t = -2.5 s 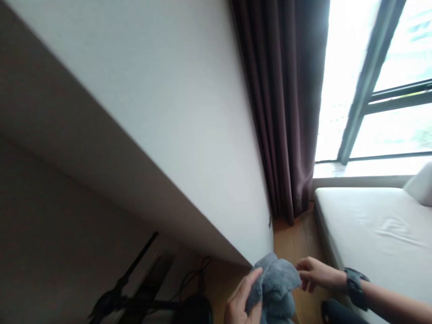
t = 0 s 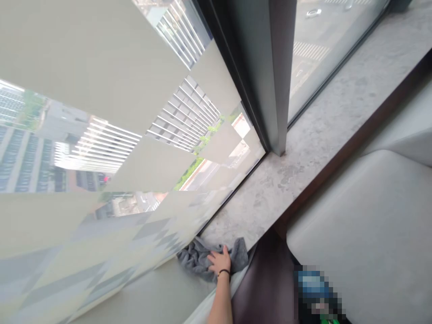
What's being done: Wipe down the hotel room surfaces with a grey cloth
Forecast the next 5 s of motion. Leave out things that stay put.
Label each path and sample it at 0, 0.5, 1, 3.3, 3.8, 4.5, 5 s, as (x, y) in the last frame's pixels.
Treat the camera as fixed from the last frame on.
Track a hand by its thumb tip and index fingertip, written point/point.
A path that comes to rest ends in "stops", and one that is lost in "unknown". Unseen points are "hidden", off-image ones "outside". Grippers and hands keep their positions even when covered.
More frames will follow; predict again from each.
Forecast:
grey cloth: (209, 258) (286, 166) (349, 94) hidden hidden hidden hidden
left hand: (224, 245)/(214, 250) (309, 179)/(305, 166) (365, 110)/(370, 99) unknown

